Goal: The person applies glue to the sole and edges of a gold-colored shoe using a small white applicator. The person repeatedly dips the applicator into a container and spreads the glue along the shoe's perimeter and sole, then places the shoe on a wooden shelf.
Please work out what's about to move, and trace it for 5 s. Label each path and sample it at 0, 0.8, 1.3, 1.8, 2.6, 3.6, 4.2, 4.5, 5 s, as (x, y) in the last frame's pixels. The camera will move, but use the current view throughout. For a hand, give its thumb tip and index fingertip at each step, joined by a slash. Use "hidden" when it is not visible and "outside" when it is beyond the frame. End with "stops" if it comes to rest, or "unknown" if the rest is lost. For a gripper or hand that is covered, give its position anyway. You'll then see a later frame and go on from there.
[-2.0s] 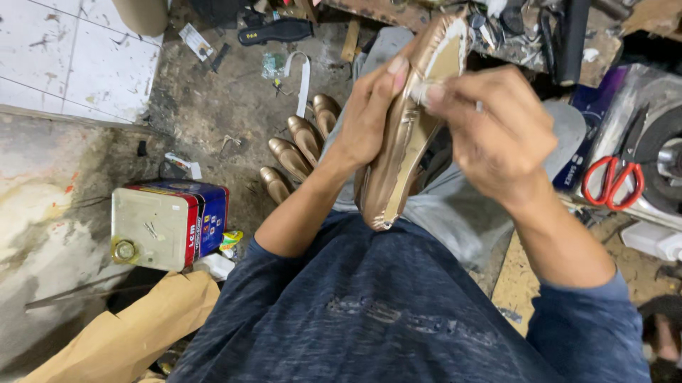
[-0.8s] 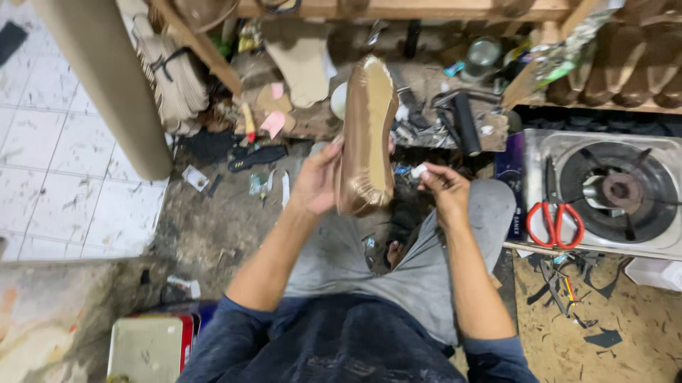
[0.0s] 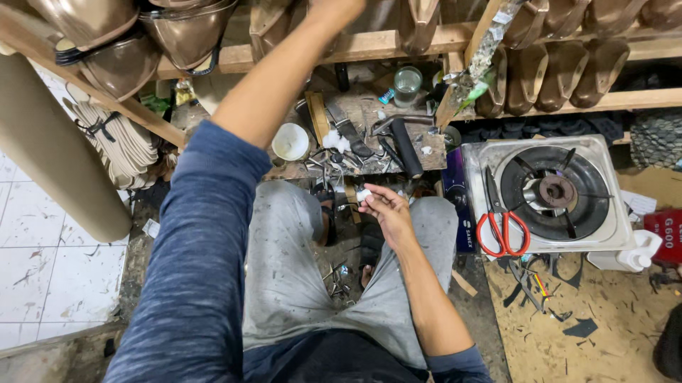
gold shoe: (420, 23) (351, 163) (285, 217) (276, 206) (244, 238) (269, 279) (274, 238) (282, 238) (276, 235)
small white glue applicator: (363, 196) (365, 176) (365, 164) (323, 144) (315, 137) (319, 131) (265, 216) (265, 216) (250, 275)
right hand: (365, 193)/(362, 179) (365, 194)/(365, 182) (369, 165)/(369, 152) (333, 143)/(333, 129) (318, 142)/(314, 130) (316, 133)/(318, 123) (267, 219)/(268, 205) (275, 222)/(272, 212) (257, 276)/(252, 267)

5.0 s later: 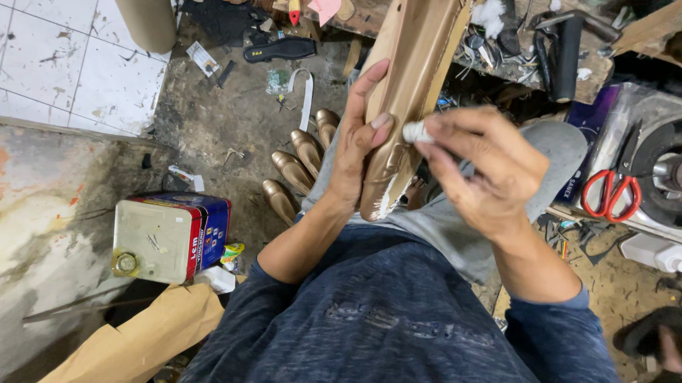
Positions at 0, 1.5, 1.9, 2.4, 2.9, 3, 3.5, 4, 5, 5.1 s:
gold shoe: (410, 101) (395, 101) (391, 98) (413, 109) (428, 108) (402, 106) (376, 105) (400, 99) (393, 108) (396, 105)
small white glue applicator: (418, 132) (396, 151) (386, 178) (576, 36) (524, 27) (492, 22) (468, 4) outside outside outside
left hand: (383, 123)/(384, 63) (380, 91)/(372, 57) (376, 88)/(371, 60) (383, 89)/(410, 60) (424, 163)/(380, 68) (412, 151)/(362, 64) (402, 146)/(341, 81) (426, 149)/(373, 86) (423, 149)/(373, 91) (426, 150)/(377, 94)
right hand: (420, 137)/(430, 123) (403, 164)/(404, 150) (393, 183)/(389, 170) (566, 65)/(580, 41) (536, 35)/(522, 29) (502, 36)/(496, 23) (466, 16)/(470, 0) (497, 7)/outside outside outside

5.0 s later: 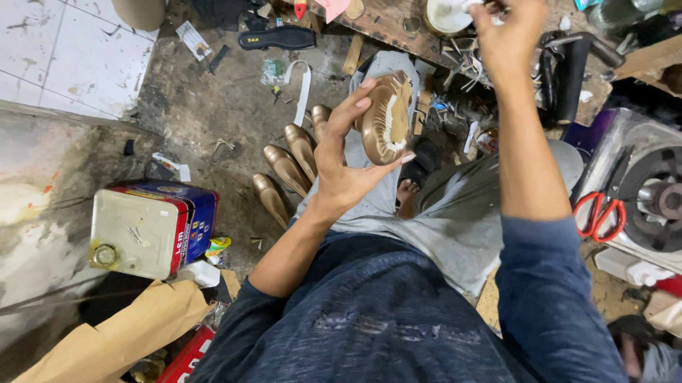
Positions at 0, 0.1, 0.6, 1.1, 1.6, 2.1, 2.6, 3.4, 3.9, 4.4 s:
gold shoe: (386, 117) (389, 115) (408, 115) (411, 122) (416, 128) (420, 137) (421, 147) (417, 163) (407, 176) (405, 176)
small white glue applicator: (470, 6) (486, 4) (441, 106) (445, 134) (443, 143) (442, 145) (446, 145) (445, 137) (439, 146) (434, 142)
left hand: (412, 157)/(368, 100) (414, 159)/(372, 104) (420, 165)/(403, 122) (424, 157)/(416, 116) (425, 163)/(419, 111) (432, 183)/(418, 100) (433, 186)/(417, 99) (429, 187)/(416, 99) (411, 158)/(411, 95) (407, 142)/(411, 95)
right hand: (472, 9)/outside (485, 8)/outside (447, 110)/(457, 91) (454, 141)/(456, 122) (454, 148)/(454, 132) (457, 148)/(456, 135) (457, 144)/(456, 134) (454, 138)/(456, 128) (453, 136)/(455, 128) (445, 142)/(447, 130)

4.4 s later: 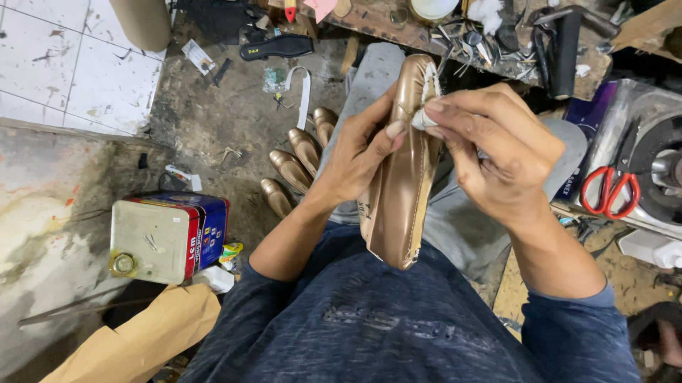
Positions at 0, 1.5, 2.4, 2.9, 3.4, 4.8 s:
gold shoe: (403, 163) (403, 155) (401, 122) (391, 114) (390, 112) (363, 116)
small white glue applicator: (424, 119) (444, 97) (416, 135) (402, 157) (397, 171) (461, 2)
left hand: (401, 127)/(403, 82) (394, 158)/(394, 102) (386, 118)/(382, 71) (378, 96)/(366, 52) (377, 94)/(368, 47) (287, 140)/(328, 105)
right hand: (435, 119)/(434, 104) (455, 96)/(464, 85) (426, 130)/(430, 125) (411, 158)/(414, 147) (415, 177)/(410, 166) (460, 9)/outside

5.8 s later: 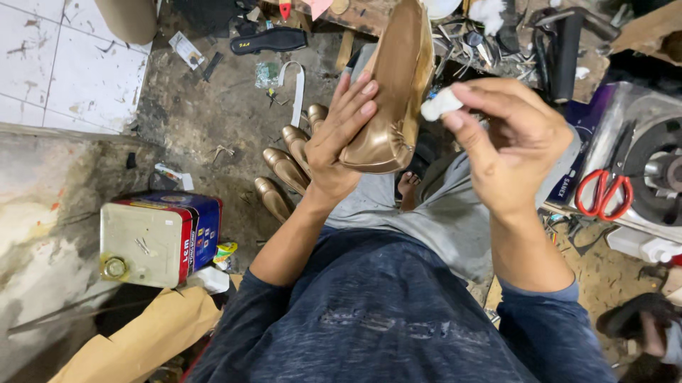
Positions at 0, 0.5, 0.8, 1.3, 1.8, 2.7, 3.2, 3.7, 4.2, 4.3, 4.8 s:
gold shoe: (392, 90) (411, 103) (411, 103) (412, 123) (406, 134) (408, 145) (405, 150) (402, 151) (402, 163) (405, 165) (393, 152)
small white glue applicator: (441, 103) (446, 122) (441, 132) (441, 139) (444, 144) (444, 124) (445, 106) (444, 100) (442, 103) (443, 101) (411, 146)
left hand: (387, 139)/(374, 102) (406, 143)/(407, 112) (404, 139)/(402, 105) (399, 148)/(403, 103) (393, 160)/(403, 104) (407, 162)/(392, 114) (394, 138)/(383, 94) (388, 128)/(387, 97) (388, 110)/(396, 89) (384, 111)/(396, 86) (365, 89)/(375, 75)
right hand: (452, 109)/(464, 88) (459, 121)/(461, 106) (461, 127)/(458, 115) (461, 138)/(456, 127) (465, 141)/(457, 126) (464, 122)/(460, 113) (465, 105)/(465, 92) (454, 105)/(462, 97) (463, 103)/(463, 93) (460, 106)/(456, 100) (433, 138)/(428, 139)

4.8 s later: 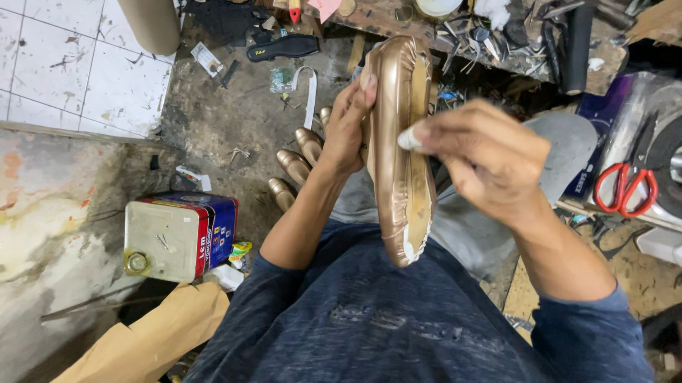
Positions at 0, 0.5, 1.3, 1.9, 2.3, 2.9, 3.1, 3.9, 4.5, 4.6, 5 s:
gold shoe: (401, 149) (405, 139) (405, 131) (416, 132) (428, 128) (447, 132) (449, 135) outside outside outside outside
small white glue applicator: (411, 138) (410, 146) (403, 196) (401, 222) (551, 192) (522, 127) (534, 73) (466, 104) (470, 106) (471, 104) (484, 101)
left hand: (371, 86)/(382, 74) (364, 72)/(385, 62) (372, 55)/(403, 47) (388, 53)/(432, 50) (409, 50)/(462, 42) (438, 56)/(470, 48) (444, 60)/(468, 51) outside outside outside (532, 5)/outside
right hand: (434, 129)/(427, 130) (431, 155)/(420, 152) (427, 194)/(411, 192) (429, 230)/(413, 228) (560, 205)/(586, 187) (530, 131)/(553, 116) (530, 93)/(551, 76) (471, 103)/(476, 91) (472, 99)/(477, 86) (474, 97)/(478, 84) (483, 94)/(493, 75)

